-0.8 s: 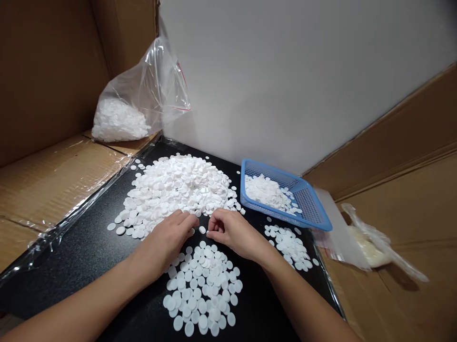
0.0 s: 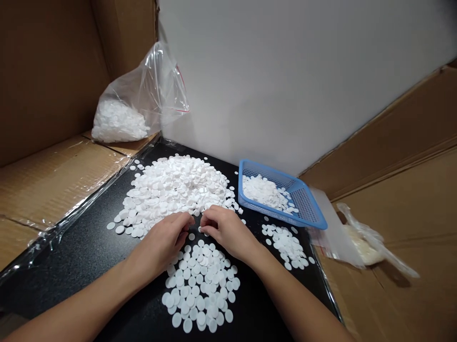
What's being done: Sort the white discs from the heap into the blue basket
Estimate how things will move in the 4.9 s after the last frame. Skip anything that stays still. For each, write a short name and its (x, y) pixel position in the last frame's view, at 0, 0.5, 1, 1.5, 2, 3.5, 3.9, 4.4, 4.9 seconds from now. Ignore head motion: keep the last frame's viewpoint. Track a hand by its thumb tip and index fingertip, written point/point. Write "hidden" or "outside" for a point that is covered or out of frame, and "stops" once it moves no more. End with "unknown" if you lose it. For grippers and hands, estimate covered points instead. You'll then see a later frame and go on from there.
left hand: (182, 231)/(191, 231) (177, 227)/(187, 228) (163, 219)/(172, 216) (166, 220)/(174, 220) (167, 219)/(176, 220) (191, 263)/(206, 254) (187, 250)/(198, 255) (178, 243)/(190, 246) (184, 248)/(195, 256)
right hand: (203, 228)/(203, 231) (201, 227)/(196, 229) (201, 230)/(201, 235) (210, 232)/(210, 235) (218, 222)/(213, 226) (208, 225)/(199, 231) (193, 223)/(194, 224) (209, 228)/(208, 233) (208, 231)/(212, 234)

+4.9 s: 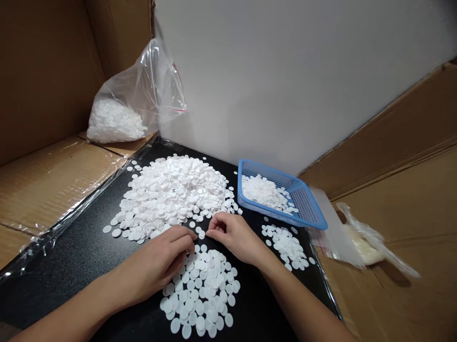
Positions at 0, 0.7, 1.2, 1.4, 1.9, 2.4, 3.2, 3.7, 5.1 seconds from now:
left hand: (182, 251)/(194, 259) (185, 232)/(193, 239) (183, 233)/(186, 233) (180, 232)/(185, 233) (181, 235)/(195, 234) (186, 229)/(192, 228) (165, 257)/(204, 235) (179, 239)/(194, 234) (193, 231)/(193, 236)
right hand: (207, 233)/(211, 237) (207, 233)/(212, 236) (201, 237)/(204, 238) (204, 238)/(205, 240) (211, 225)/(211, 229) (204, 233)/(204, 238) (208, 236)/(200, 245) (200, 230)/(199, 233) (190, 239)/(194, 233)

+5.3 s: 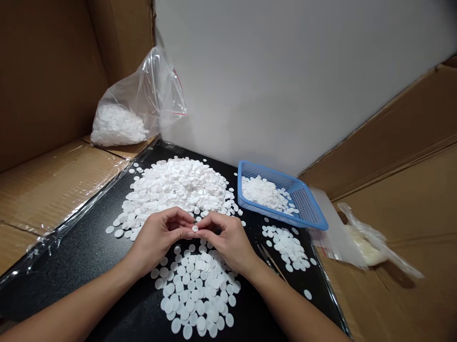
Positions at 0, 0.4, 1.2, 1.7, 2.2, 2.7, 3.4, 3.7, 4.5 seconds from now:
left hand: (199, 230)/(195, 225) (194, 228)/(194, 228) (181, 230)/(190, 232) (181, 241)/(198, 224) (183, 242)/(200, 228) (194, 256)/(208, 235) (182, 233)/(188, 240) (189, 243)/(196, 241) (194, 252)/(199, 254)
right hand: (195, 231)/(195, 232) (196, 226)/(197, 229) (198, 232)/(194, 238) (214, 235)/(215, 238) (220, 232)/(223, 235) (210, 235)/(206, 245) (204, 228)/(197, 226) (204, 231)/(195, 236) (207, 230)/(207, 235)

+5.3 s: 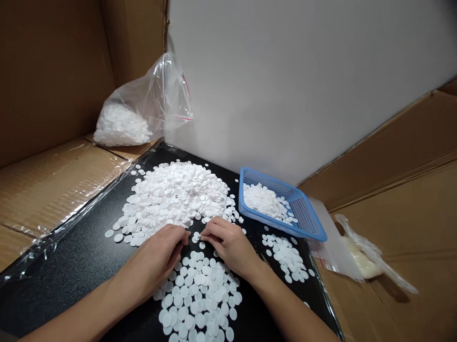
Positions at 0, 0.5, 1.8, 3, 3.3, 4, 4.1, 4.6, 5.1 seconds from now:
left hand: (178, 245)/(185, 249) (183, 247)/(190, 256) (180, 240)/(195, 235) (190, 266)/(201, 272) (184, 238)/(199, 234) (185, 234)/(195, 230) (184, 237)/(191, 238) (189, 236)/(189, 244) (194, 237)/(194, 245)
right hand: (204, 236)/(201, 242) (199, 236)/(199, 241) (214, 234)/(197, 238) (209, 240)/(209, 246) (204, 240)/(207, 238) (204, 232)/(200, 232) (201, 232)/(197, 232) (205, 234)/(205, 241) (212, 229)/(213, 238)

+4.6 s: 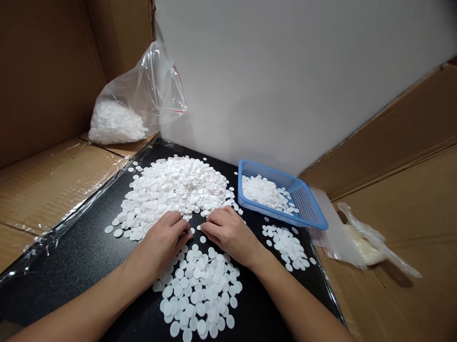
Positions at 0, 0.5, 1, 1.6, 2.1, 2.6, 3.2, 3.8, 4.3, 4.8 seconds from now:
left hand: (188, 230)/(188, 237) (192, 230)/(193, 238) (187, 228)/(191, 237) (181, 235)/(184, 247) (192, 219)/(194, 230) (179, 231)/(183, 238) (172, 228)/(188, 230) (183, 237)/(193, 240) (204, 277)/(205, 257) (197, 255)/(200, 257)
right hand: (203, 227)/(203, 234) (210, 222)/(212, 231) (205, 224)/(204, 229) (213, 221)/(215, 226) (215, 222)/(211, 226) (206, 230)/(206, 231) (204, 229)/(203, 232) (213, 233)/(216, 235) (213, 225)/(209, 229) (214, 228)/(215, 232)

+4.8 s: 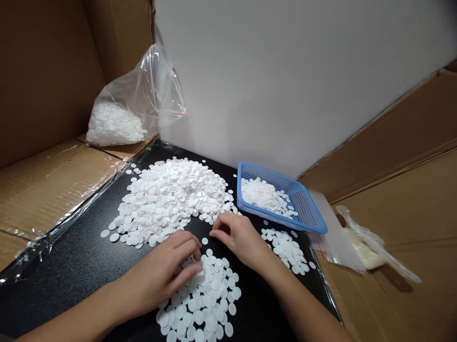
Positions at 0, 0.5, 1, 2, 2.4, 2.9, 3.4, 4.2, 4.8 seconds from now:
left hand: (195, 261)/(199, 263) (178, 228)/(178, 236) (188, 239)/(190, 246) (185, 229)/(187, 238) (177, 227)/(185, 229) (171, 224)/(184, 214) (165, 223)/(177, 209) (183, 237)/(197, 228) (204, 253)/(217, 248)
right hand: (213, 232)/(214, 237) (213, 223)/(212, 227) (209, 233)/(206, 236) (207, 236)/(209, 242) (207, 238)/(210, 244) (210, 228)/(201, 236) (193, 242)/(188, 239) (207, 226)/(208, 235) (279, 242)/(279, 237)

